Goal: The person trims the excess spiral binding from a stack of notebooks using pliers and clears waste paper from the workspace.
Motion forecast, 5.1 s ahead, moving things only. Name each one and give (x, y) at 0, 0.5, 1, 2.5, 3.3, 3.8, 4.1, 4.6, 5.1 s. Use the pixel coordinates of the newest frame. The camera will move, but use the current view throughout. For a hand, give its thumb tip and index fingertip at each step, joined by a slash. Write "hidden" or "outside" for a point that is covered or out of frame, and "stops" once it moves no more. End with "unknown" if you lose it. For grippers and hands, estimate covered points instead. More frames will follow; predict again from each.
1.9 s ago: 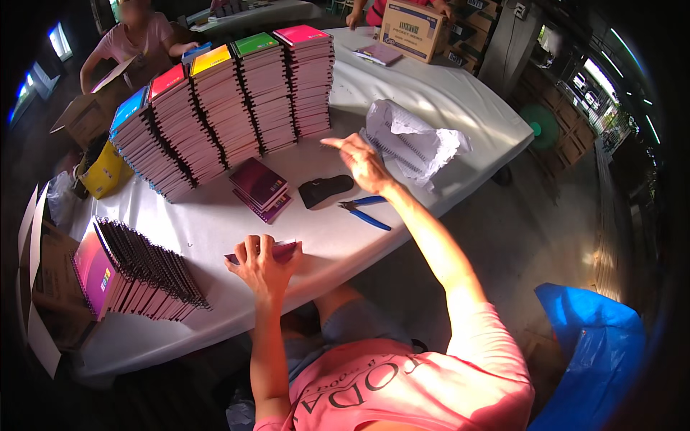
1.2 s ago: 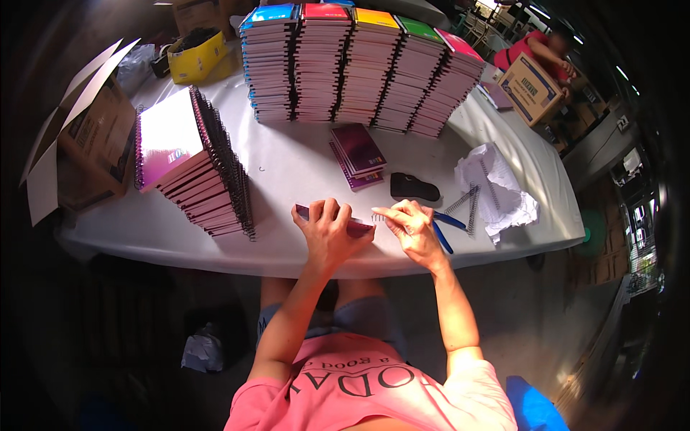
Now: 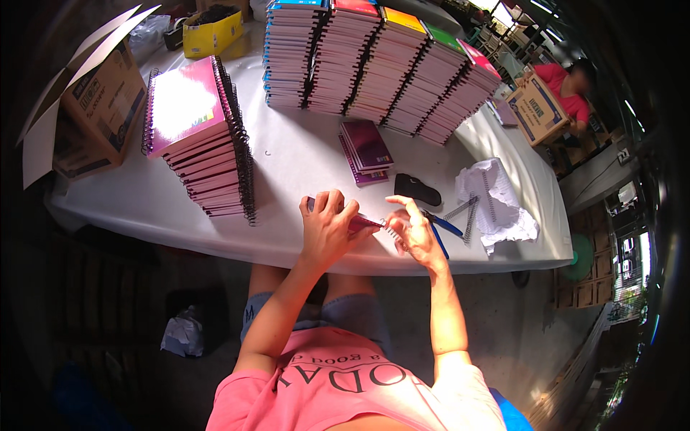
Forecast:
purple notebook: (345, 217) (344, 218) (346, 219) (359, 217) (357, 217) (363, 229) stops
black rubber pad: (417, 190) (416, 187) (409, 227) (454, 177) (387, 204) (400, 225) (407, 237) (375, 227) (358, 209)
metal spiral coil: (399, 239) (402, 249) (395, 246) (396, 216) (400, 212) (392, 241) (384, 242) (378, 240) (370, 234)
left hand: (373, 229)/(354, 213) (372, 234)/(350, 211) (374, 236)/(350, 211) (367, 217)/(355, 204) (374, 223)/(354, 210) (365, 233)/(350, 212) (365, 236)/(348, 215) (361, 232)/(335, 198) (365, 235)/(334, 194)
right hand: (388, 223)/(386, 209) (425, 200)/(421, 181) (398, 229)/(388, 220) (437, 194)/(438, 194) (382, 222)/(390, 227) (392, 238)/(384, 227) (391, 236)/(387, 226) (374, 229)/(367, 221) (366, 212)/(358, 204)

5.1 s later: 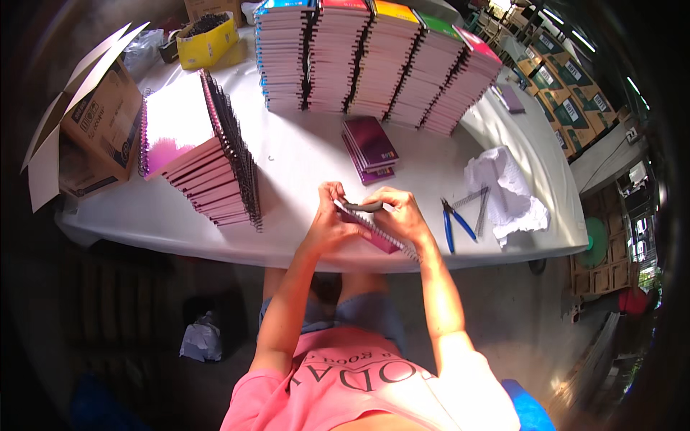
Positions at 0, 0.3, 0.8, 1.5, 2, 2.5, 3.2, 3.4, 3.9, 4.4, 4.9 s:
purple notebook: (368, 228) (368, 226) (363, 211) (353, 194) (361, 195) (369, 184) (176, 91) (181, 109) stops
purple notebook: (371, 141) (371, 141) (371, 141) (371, 141) (371, 141) (371, 141) (371, 141) (371, 141) (375, 139) (375, 147) (329, 220)
black rubber pad: (364, 206) (364, 192) stops
blue-handled pliers: (454, 222) (454, 222) (450, 218) (378, 230) (422, 219) (448, 226) stops
metal spiral coil: (377, 231) (375, 221) (371, 198) (365, 185) (361, 178) (353, 159) (180, 137) (142, 136) hidden hidden hidden
metal spiral coil: (469, 198) (469, 198) (469, 198) (469, 198) (469, 198) (469, 198) (469, 198) (469, 198) (469, 198) (469, 198) (482, 190)
left hand: (373, 232)/(339, 192) (368, 224)/(337, 193) (345, 202)/(330, 180) (345, 208)/(317, 180) (331, 193)/(301, 172) (323, 229)/(303, 210) (188, 164)/(144, 135) (192, 163)/(140, 132) (177, 152)/(143, 137) (353, 177)/(339, 157) (335, 225)/(347, 200)
right hand: (372, 209)/(363, 201) (380, 199)/(371, 182) (435, 228)/(457, 210) (365, 246)/(371, 215) (411, 228)/(422, 206) (400, 179)/(411, 144) (169, 134)/(167, 125) (206, 35)/(183, 32) (378, 152)/(393, 144) (373, 173)/(395, 154) (482, 190)/(494, 178)

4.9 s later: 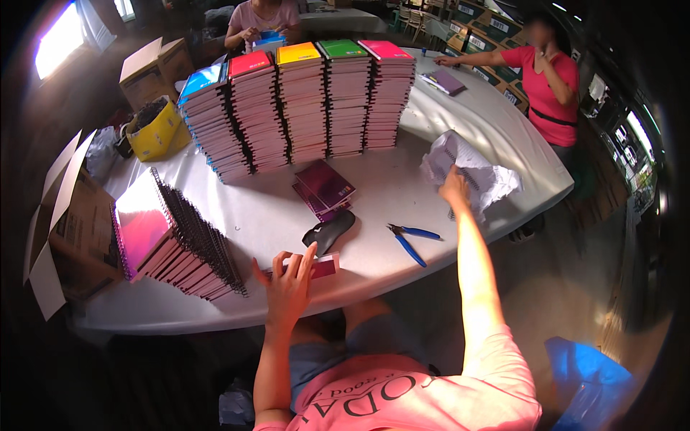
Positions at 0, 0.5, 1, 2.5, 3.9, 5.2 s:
purple notebook: (305, 269) (307, 274) (306, 273) (314, 274) (319, 266) (330, 234)
black rubber pad: (329, 232) (329, 232) (329, 232) (358, 277) (378, 186) (383, 189)
blue-handled pliers: (410, 239) (410, 239) (410, 239) (410, 239) (410, 239) (349, 288)
metal spiral coil: (446, 184) (377, 248) (361, 260) (376, 279) (326, 255) (335, 230)
left hand: (311, 273)/(312, 247) (340, 264)/(315, 265) (338, 268)/(316, 261) (340, 275)/(311, 267) (285, 257)/(274, 249) (325, 258)/(317, 250)
right hand: (446, 184)/(453, 167) (369, 255)/(363, 244) (351, 267)/(342, 260) (359, 270)/(341, 269) (382, 202)/(379, 180) (350, 283)/(344, 279)

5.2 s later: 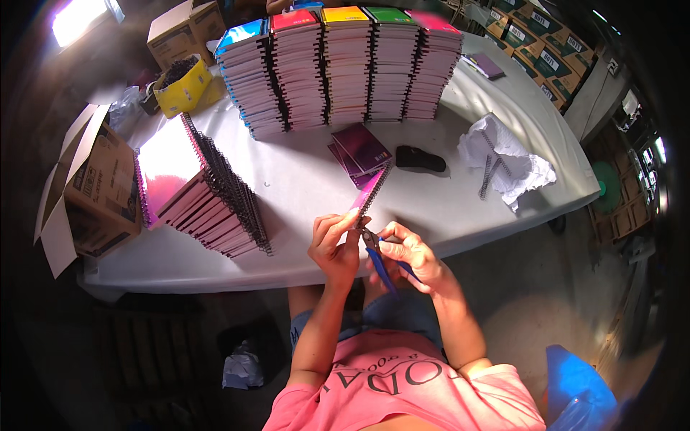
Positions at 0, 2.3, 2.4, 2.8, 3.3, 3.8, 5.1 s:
purple notebook: (368, 196) (161, 169) stops
purple notebook: (361, 148) (317, 201) (318, 205) (324, 223) (326, 227) (342, 235) (343, 241)
blue-handled pliers: (382, 254) (445, 214) stops
metal spiral coil: hidden hidden hidden (496, 166) (486, 173) (404, 222) (400, 245)
left hand: (358, 221)/(352, 211) (320, 205)/(320, 195) (319, 210)/(319, 200) (362, 226)/(334, 209) (363, 227)/(336, 219) (376, 237)/(352, 228) (375, 244)/(346, 232)
right hand: (384, 250)/(376, 245) (386, 195)/(396, 179) (408, 178)/(417, 167) (469, 164)/(477, 155) (467, 163)/(467, 163) (392, 226)/(388, 218) (417, 176)/(408, 159)

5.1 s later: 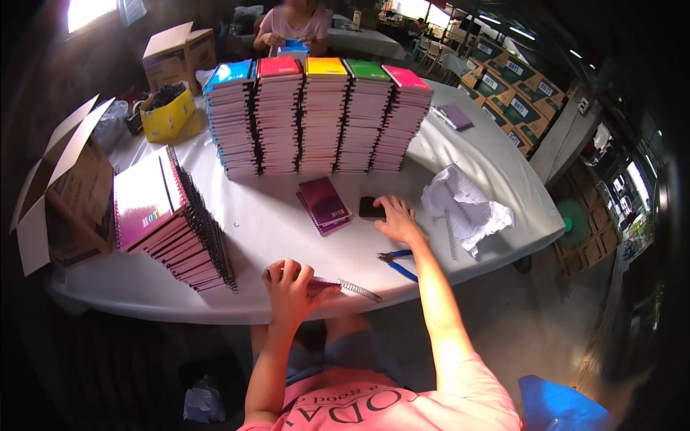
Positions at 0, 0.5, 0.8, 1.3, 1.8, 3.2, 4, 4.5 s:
purple notebook: (305, 284) (302, 285) (302, 288) (321, 284) (324, 287) (322, 264) (313, 258) (317, 259)
black rubber pad: (379, 208) (350, 284) (350, 303) (331, 269) (327, 263) (377, 214) stops
blue-handled pliers: (398, 262) (398, 262) (398, 262) (398, 262) (398, 262) (342, 277) (330, 291) (396, 262)
metal spiral coil: (359, 290) (354, 297) (359, 298) (354, 286) (336, 285) (323, 253) (315, 250) (308, 237)
left hand: (335, 288)/(308, 277) (330, 294)/(307, 283) (327, 294)/(307, 281) (330, 288)/(301, 273) (332, 288)/(291, 267) (311, 269)/(301, 264) (306, 270)/(292, 261) (281, 269)/(255, 256)
right hand: (378, 225)/(370, 209) (357, 289)/(340, 285) (356, 282)/(337, 281) (354, 271)/(333, 263) (339, 273)/(321, 265) (339, 289)/(338, 265) (341, 295)/(335, 279) (352, 261)/(355, 230)

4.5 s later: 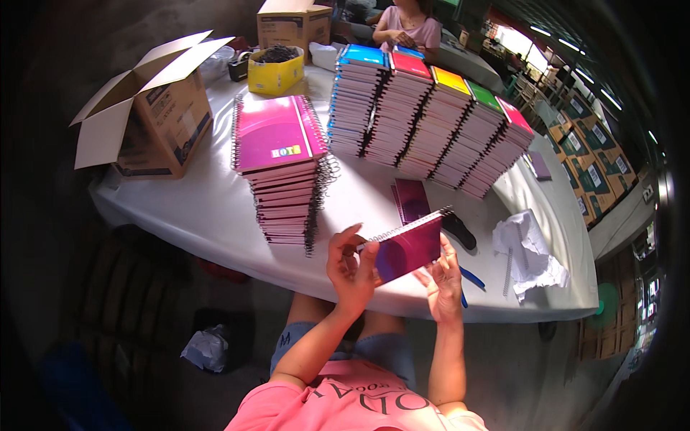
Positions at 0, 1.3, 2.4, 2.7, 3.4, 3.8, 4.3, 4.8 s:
purple notebook: (408, 249) (279, 133) stops
purple notebook: (413, 199) (413, 199) (366, 249) (355, 259) (360, 266) (365, 265) (370, 260) (368, 269)
metal spiral coil: (406, 226) (241, 133) hidden hidden hidden hidden hidden hidden
metal spiral coil: hidden hidden hidden (514, 251) (424, 272) (419, 267) (419, 280) (425, 287)
left hand: (376, 246)/(356, 226) (256, 171)/(243, 137) (382, 253)/(385, 246) (388, 270)/(373, 253) (395, 273)/(374, 261) (397, 276)/(376, 271) (395, 277)/(385, 254) (394, 281)/(378, 261)
right hand: (433, 262)/(441, 236) (335, 90)/(330, 95) (468, 262)/(482, 248) (505, 259)/(511, 248) (412, 275)/(411, 264) (407, 273)/(407, 262) (409, 278)/(409, 251) (456, 243)/(457, 228)

